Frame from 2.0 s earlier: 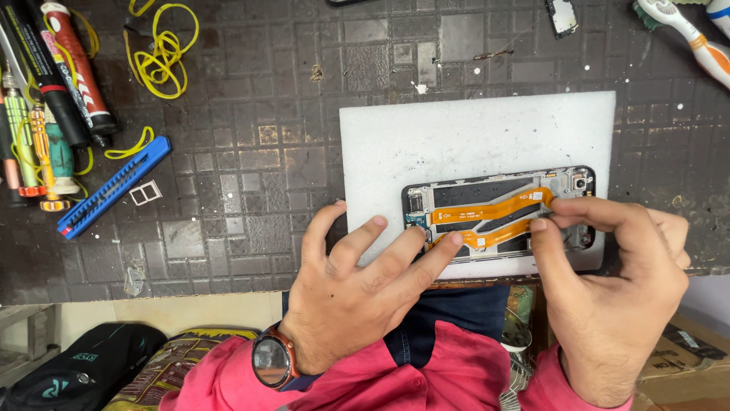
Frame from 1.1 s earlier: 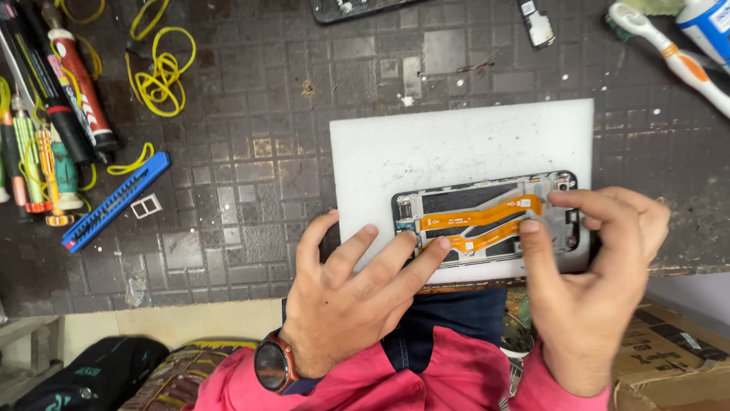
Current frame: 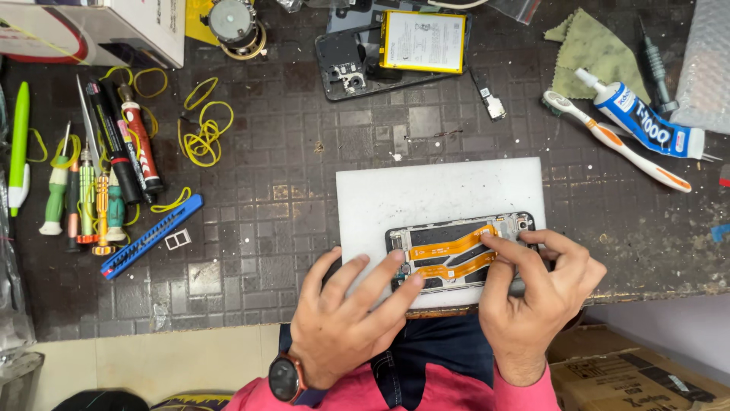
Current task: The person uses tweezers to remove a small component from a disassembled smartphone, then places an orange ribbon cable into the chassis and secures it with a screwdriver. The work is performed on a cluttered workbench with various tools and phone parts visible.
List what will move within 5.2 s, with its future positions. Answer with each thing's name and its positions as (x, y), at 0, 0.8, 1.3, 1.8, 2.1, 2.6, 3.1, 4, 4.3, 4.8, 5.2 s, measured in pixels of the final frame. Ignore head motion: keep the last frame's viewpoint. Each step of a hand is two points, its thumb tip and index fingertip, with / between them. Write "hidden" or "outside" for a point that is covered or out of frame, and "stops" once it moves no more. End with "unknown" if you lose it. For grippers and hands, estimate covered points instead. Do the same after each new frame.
black and silver speaker module: (488, 96) (488, 96) (488, 96) (488, 96) (488, 96) (488, 96) (489, 85) (562, 82) (646, 60) (603, 266) (483, 298)
left hand: (401, 307)/(415, 279) (402, 286)/(402, 289) (406, 275)/(399, 292) (402, 279)/(404, 280) (404, 286)/(406, 277) (405, 291)/(413, 270) (403, 290)/(412, 269) (398, 290)/(411, 267) stops
right hand: (509, 259)/(488, 238) (509, 258)/(488, 239) (507, 255)/(487, 240) (503, 257)/(487, 237) (497, 257)/(489, 240) (508, 271)/(530, 242) (502, 106)/(516, 78) (553, 88)/(568, 68) (631, 71)/(637, 64) (639, 297)/(623, 279) (509, 320)/(508, 296)

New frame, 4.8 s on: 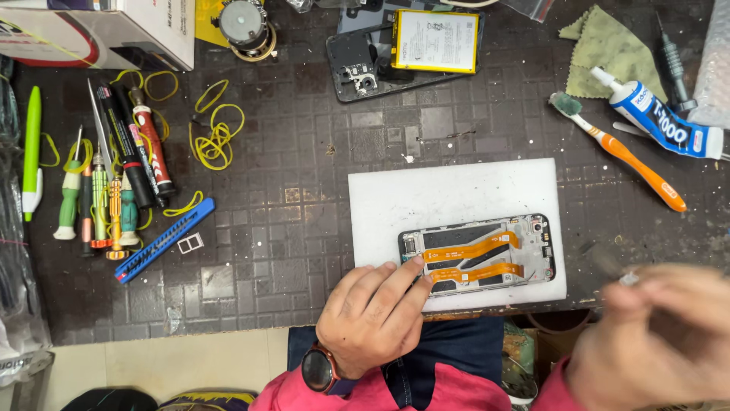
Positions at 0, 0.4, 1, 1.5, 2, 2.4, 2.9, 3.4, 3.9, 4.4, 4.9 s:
black and silver speaker module: (625, 276) (503, 306) (452, 285) (418, 261) (418, 261) (419, 268) (420, 274) (422, 270) (416, 249) (415, 264) (418, 264)
left hand: (416, 294)/(425, 273) (415, 296)/(426, 274) (392, 292)/(400, 278) (388, 300)/(392, 278) (399, 296)/(406, 253) (407, 294)/(410, 246) (407, 290)/(414, 244) (417, 285)/(416, 242) (434, 256)/(415, 214) (426, 241)/(418, 224) (425, 243)/(417, 229)
right hand: (664, 308)/(645, 288) (529, 329)/(526, 305) (459, 320)/(471, 306) (420, 300)/(430, 290) (414, 301)/(424, 288) (422, 300)/(430, 285) (428, 298)/(431, 285) (426, 320)/(423, 290) (419, 315)/(428, 292) (411, 318)/(422, 285) (405, 317)/(427, 288)

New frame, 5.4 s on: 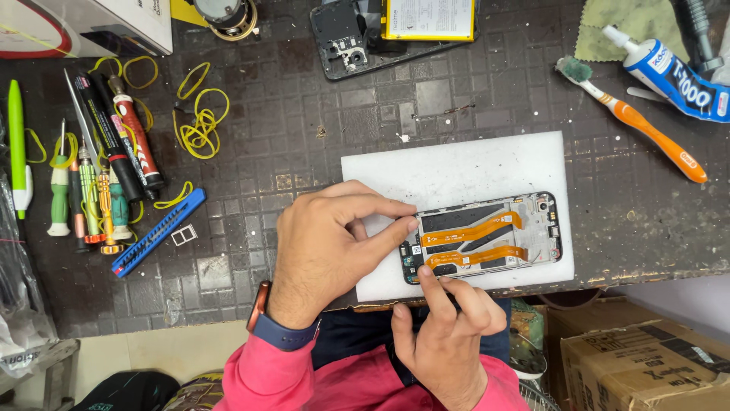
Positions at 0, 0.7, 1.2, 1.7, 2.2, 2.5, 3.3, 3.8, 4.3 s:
gray metal precision screwdriver: (698, 21) (698, 21) (698, 21) (698, 21) (693, 13) outside (470, 16) (428, 58) (423, 67)
right hand: (401, 301)/(426, 271) (401, 303)/(428, 269) (425, 330)/(476, 321) outside (709, 64)/(718, 66) (726, 44)/(729, 46) (466, 20)/outside (410, 85)/(454, 5) (410, 91)/(442, 17)

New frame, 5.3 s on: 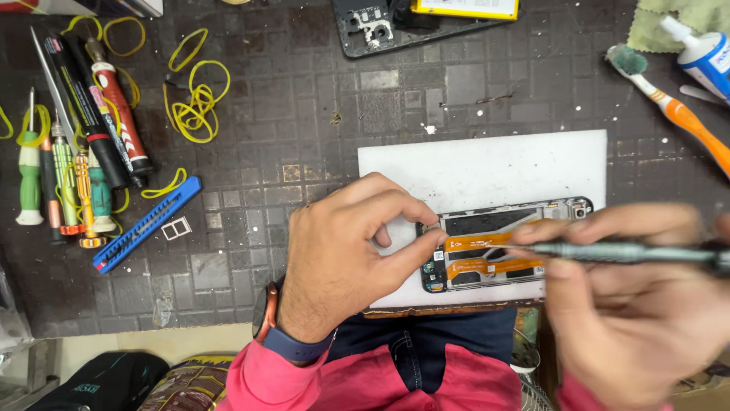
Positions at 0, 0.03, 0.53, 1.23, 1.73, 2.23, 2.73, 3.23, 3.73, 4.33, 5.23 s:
gray metal precision screwdriver: (610, 251) (600, 256) (536, 247) (527, 238) (523, 251) (503, 273) (467, 251) (445, 252) (455, 250) (455, 250) (624, 218)
right hand: (562, 238)/(621, 215) (550, 246)/(626, 219) (499, 252)/(579, 232) (492, 247)/(569, 220) (486, 249)/(573, 227) (469, 252)/(545, 259) (464, 266)/(497, 208) (468, 270)/(452, 220) (470, 268)/(469, 211) (461, 270)/(462, 217) (544, 211)/(635, 132)

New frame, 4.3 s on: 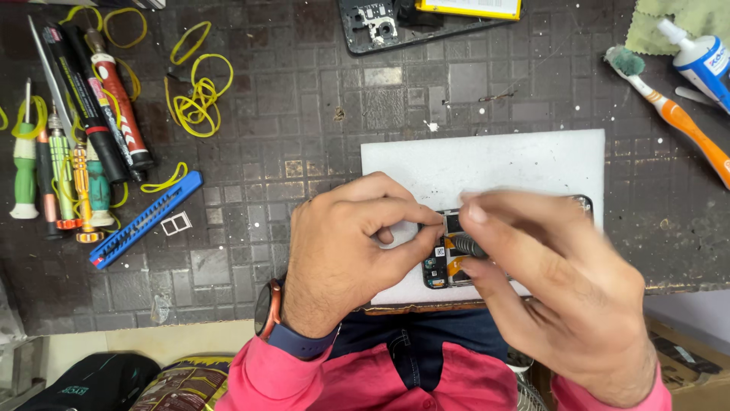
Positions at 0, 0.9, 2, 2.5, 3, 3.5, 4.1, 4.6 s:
gray metal precision screwdriver: (468, 243) (637, 209) (463, 90) (455, 90) (478, 65) (487, 58) (593, 6) (619, 23)
left hand: (438, 232)/(434, 217) (439, 227)/(436, 218) (441, 229)/(437, 218) (442, 231)/(438, 220) (440, 231)/(436, 221) (430, 220)/(429, 201) outside outside
right hand: (467, 265)/(473, 211) (555, 205)/(646, 127) (458, 110)/(472, 86) (452, 102)/(469, 81) (469, 83)/(491, 56) (465, 76)/(492, 47) (576, 10)/(579, 6) (592, 16)/(588, 27)

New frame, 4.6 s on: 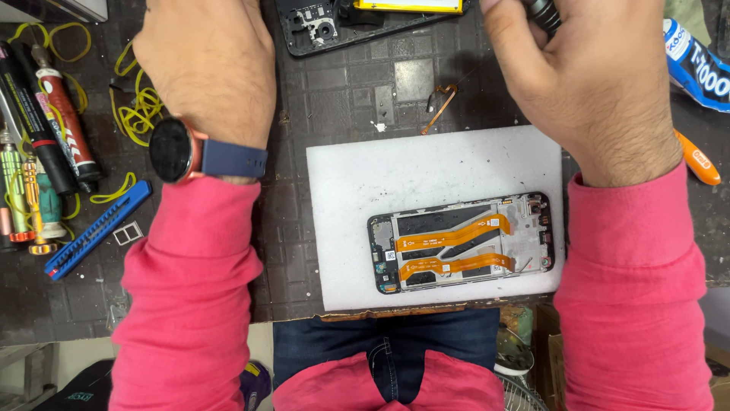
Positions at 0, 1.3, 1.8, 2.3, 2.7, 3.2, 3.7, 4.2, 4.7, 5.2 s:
gray metal precision screwdriver: (542, 14) (548, 302) (551, 327) (545, 345) (561, 329) (473, 287) (447, 291) (403, 315) (410, 303) (415, 309)
left hand: outside (393, 256)/(402, 272) (410, 254)/(412, 266) (417, 253)/(416, 264) (401, 250)/(420, 271) (324, 206)/(379, 214) (309, 207)/(380, 214) (300, 207)/(377, 215) stops
right hand: (513, 9)/(514, 20) (488, 296)/(684, 300) (479, 280)/(689, 381) (468, 304)/(507, 273) (485, 290)/(485, 278) (427, 283)/(550, 283) (410, 285)/(489, 288) (412, 336)/(427, 312) (434, 350)/(444, 303) (394, 309)/(424, 309)

